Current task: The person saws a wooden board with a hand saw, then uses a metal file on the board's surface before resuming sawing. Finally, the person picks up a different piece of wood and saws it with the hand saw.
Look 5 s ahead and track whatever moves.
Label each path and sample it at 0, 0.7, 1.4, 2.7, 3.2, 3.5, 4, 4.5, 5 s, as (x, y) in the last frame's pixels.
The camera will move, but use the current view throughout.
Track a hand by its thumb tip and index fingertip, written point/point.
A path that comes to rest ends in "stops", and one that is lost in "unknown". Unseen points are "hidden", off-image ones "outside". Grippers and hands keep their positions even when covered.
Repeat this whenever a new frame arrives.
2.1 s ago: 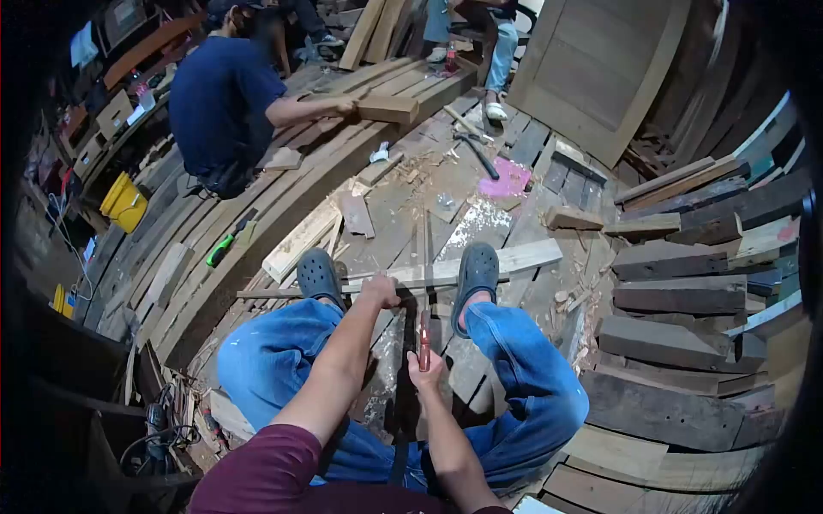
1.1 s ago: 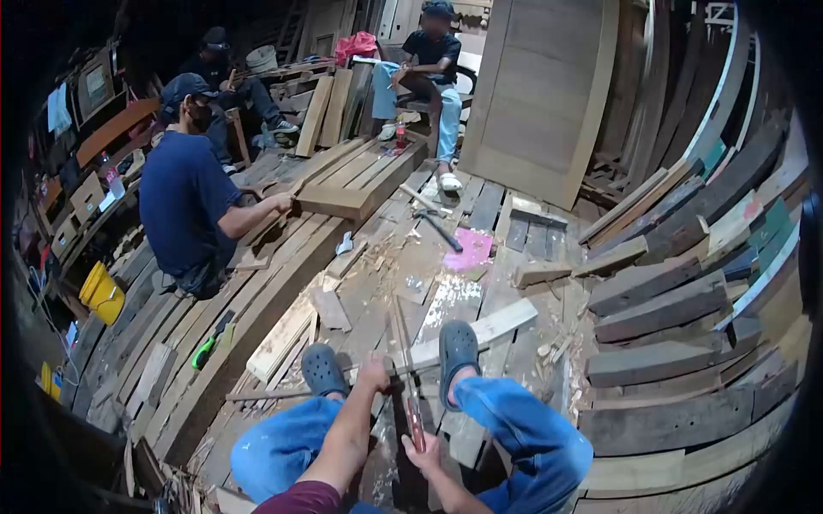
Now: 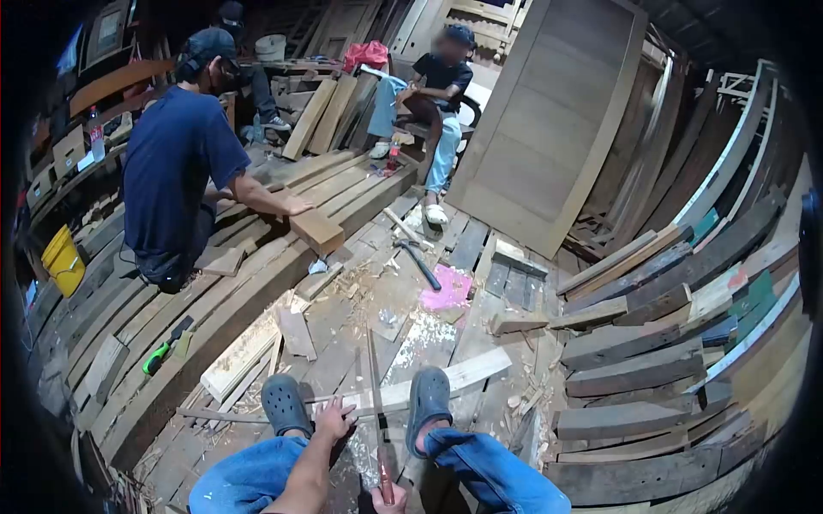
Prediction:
right hand: (374, 480)/(381, 474) (372, 480)/(382, 475) (375, 485)/(380, 479) (387, 472)/(395, 484) (390, 474)/(392, 482) (381, 467)/(386, 478) stops

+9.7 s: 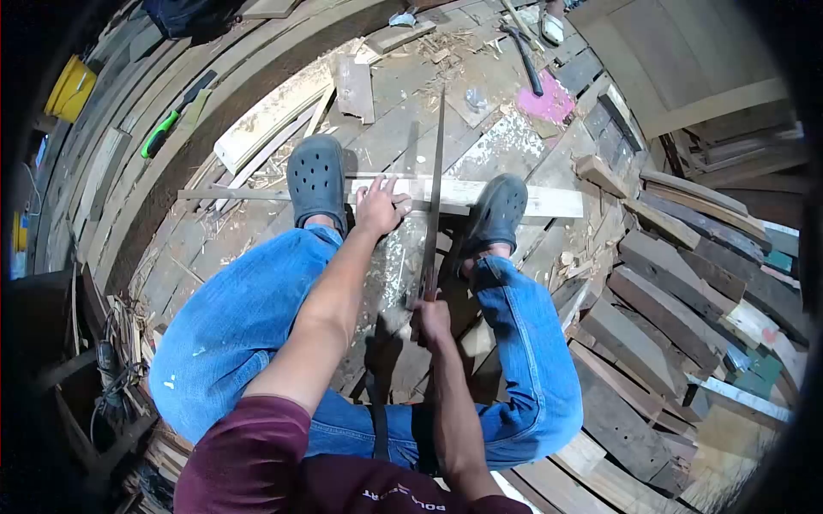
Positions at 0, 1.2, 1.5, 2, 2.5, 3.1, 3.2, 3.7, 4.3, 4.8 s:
hand saw with red-brown handle: (432, 218) (433, 222) (434, 218) (441, 202) (434, 230) (433, 225) (433, 221) (432, 234) (435, 218) (433, 232)
right hand: (415, 301)/(416, 312) (414, 301)/(407, 311) (418, 303)/(409, 312) (423, 281)/(417, 289) (414, 313)/(410, 320) (416, 305)/(411, 315) (416, 304)/(411, 313) (412, 315)/(406, 322) (424, 295)/(417, 309) (414, 313)/(407, 325)

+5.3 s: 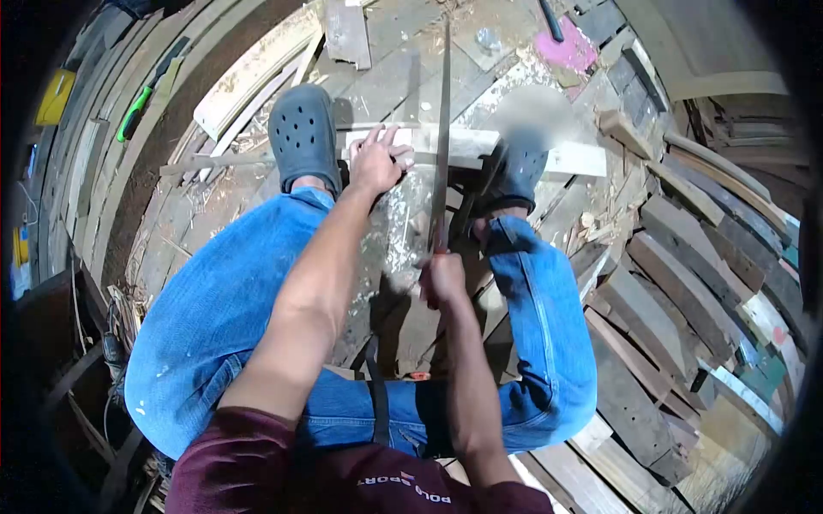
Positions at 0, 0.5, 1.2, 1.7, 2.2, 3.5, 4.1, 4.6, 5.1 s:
hand saw with red-brown handle: (441, 167) (441, 173) (442, 162) (440, 184) (444, 161) (440, 173) (443, 167) (439, 184) (439, 180)

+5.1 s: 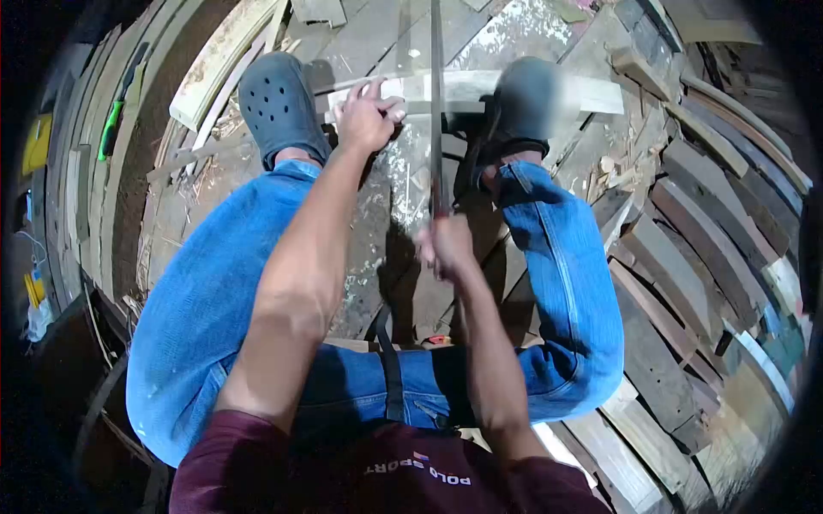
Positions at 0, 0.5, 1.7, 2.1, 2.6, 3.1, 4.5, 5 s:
hand saw with red-brown handle: (436, 131) (437, 134) (440, 136) (436, 135) (431, 166) (442, 160) (447, 159) (439, 165)
right hand: (428, 220)/(421, 234) (432, 219)/(429, 238) (435, 230)/(433, 243) (423, 223)/(421, 241) (417, 279)/(424, 288) (434, 264)/(438, 283) (459, 252)/(441, 281) (442, 257)/(429, 287)

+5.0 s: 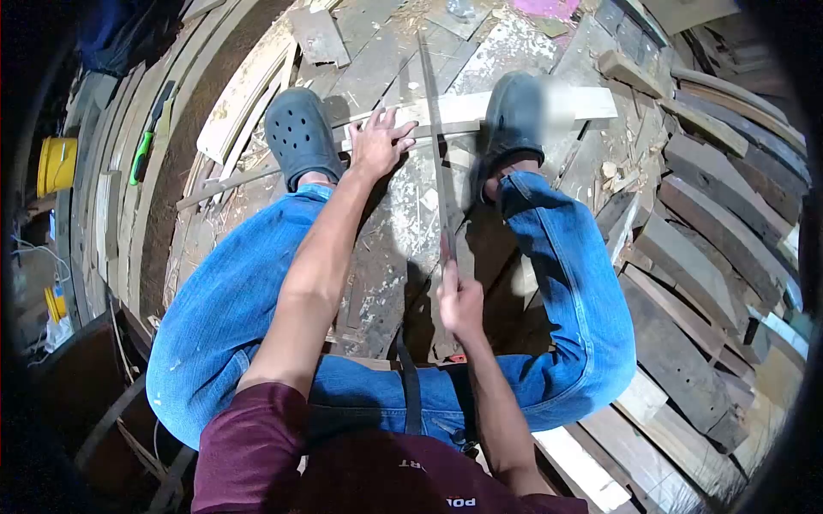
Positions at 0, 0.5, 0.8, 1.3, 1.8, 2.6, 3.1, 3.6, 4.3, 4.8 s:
hand saw with red-brown handle: (440, 180) (436, 163) (432, 163) (434, 166) (433, 174) (438, 152) (434, 151) (434, 183) (433, 170) (436, 195)
right hand: (449, 264)/(440, 296) (444, 258)/(435, 285) (442, 248)/(433, 279) (439, 247)/(432, 279) (437, 254)/(429, 288) (450, 210)/(443, 243) (441, 213)/(435, 248) (432, 271)/(427, 297) (435, 252)/(428, 281) (441, 278)/(435, 309)

